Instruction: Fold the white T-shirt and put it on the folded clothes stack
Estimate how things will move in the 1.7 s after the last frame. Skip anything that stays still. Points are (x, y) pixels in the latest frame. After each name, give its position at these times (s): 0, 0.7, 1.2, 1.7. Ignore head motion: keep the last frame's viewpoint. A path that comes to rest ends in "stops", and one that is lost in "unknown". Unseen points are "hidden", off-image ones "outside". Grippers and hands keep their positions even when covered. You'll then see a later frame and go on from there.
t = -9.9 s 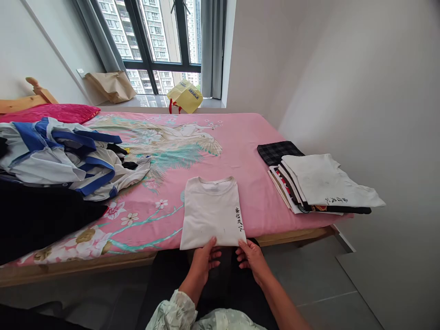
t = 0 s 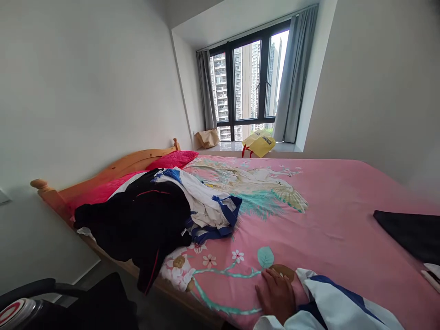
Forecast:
white and blue shirt: (340, 307) outside outside hidden

